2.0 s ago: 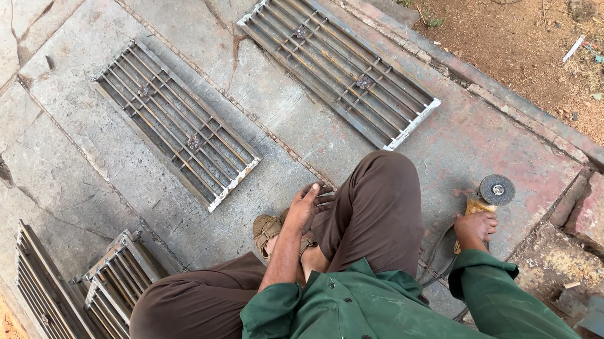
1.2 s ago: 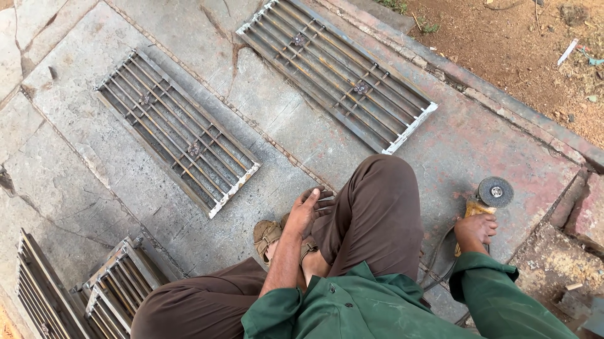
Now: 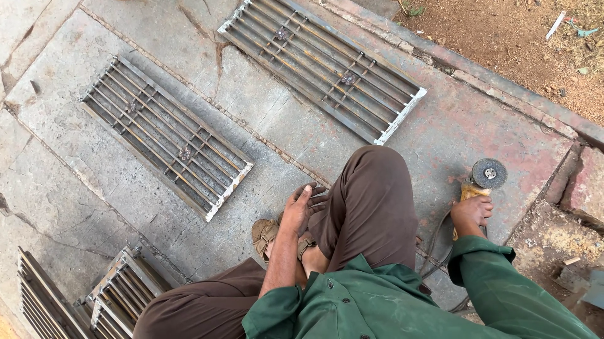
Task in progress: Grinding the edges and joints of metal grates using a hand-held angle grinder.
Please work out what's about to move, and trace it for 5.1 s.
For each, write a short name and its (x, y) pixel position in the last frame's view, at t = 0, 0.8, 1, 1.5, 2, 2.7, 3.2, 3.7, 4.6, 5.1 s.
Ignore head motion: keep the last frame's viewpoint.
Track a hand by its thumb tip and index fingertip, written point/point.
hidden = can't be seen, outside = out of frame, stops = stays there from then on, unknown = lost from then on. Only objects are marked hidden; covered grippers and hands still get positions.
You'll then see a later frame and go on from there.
left hand: (309, 186)/(316, 184) (307, 186)/(315, 184) (307, 186)/(314, 184) (308, 185)/(315, 183) (308, 186)/(316, 184) (309, 187)/(316, 185) (308, 189)/(316, 187) (278, 185)/(283, 181) (137, 277)/(125, 271) (159, 252)/(148, 244)
right hand: (455, 201)/(493, 200) (457, 204)/(492, 201) (458, 204)/(493, 200) (456, 202)/(494, 200) (457, 201)/(493, 200) (467, 201)/(499, 199) (468, 206)/(494, 203) (472, 206)/(497, 203) (451, 189)/(489, 190) (452, 194)/(492, 197)

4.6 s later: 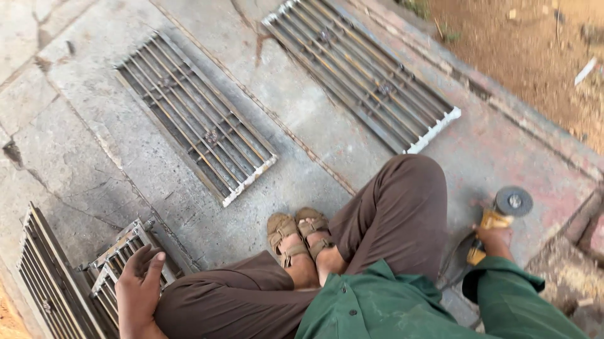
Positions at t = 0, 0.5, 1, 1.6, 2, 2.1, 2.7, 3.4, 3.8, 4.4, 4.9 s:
rectangular metal bar grate: (193, 116) (193, 116) (193, 116) (193, 116) (189, 124) (190, 134) (161, 136) (119, 205) (92, 197) (134, 163) (173, 188)
yellow angle grinder: (494, 221) (499, 228) (500, 233) (507, 248) (531, 230) stops
left hand: (159, 255)/(148, 247) (185, 234)/(174, 225) (221, 207)/(206, 194) (240, 201)/(237, 199) (250, 200)/(258, 202) (243, 200)/(251, 201) (192, 201)/(193, 202) (84, 202)/(87, 206) outside (111, 120)/(15, 109) (76, 308)/(14, 280)
right hand: (471, 226)/(511, 233) (471, 231)/(513, 240) (476, 231)/(511, 243) (485, 247)/(526, 261) (485, 293)/(514, 299) (482, 311)/(512, 313) (451, 190)/(466, 183) (205, 210)/(186, 166) (126, 207)/(128, 178) (165, 204)/(147, 161) (237, 151)/(257, 76)

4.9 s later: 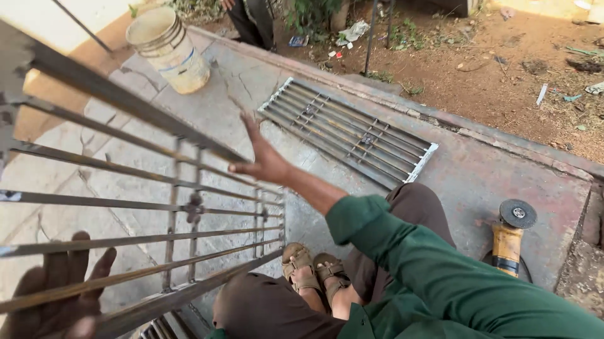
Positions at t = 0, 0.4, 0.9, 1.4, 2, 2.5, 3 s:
rectangular metal bar grate: (175, 202) (191, 207) (206, 207) (217, 199) (229, 190) (218, 194) (221, 185)
yellow angle grinder: (509, 241) (509, 241) (509, 241) (509, 241) (509, 241) (509, 241) (486, 240)
left hand: (90, 302)/(47, 269) (25, 316)/outside (78, 224)/(87, 215) (196, 228)/(179, 229) (269, 243)/(250, 233) (253, 242)/(250, 239) (242, 231)/(234, 225)
right hand: (227, 175)/(240, 116) (250, 167)/(255, 167) (223, 153)/(230, 162) (318, 172)/(318, 165) (500, 231)/(513, 229) (498, 266)/(497, 256) (494, 267)/(482, 258)

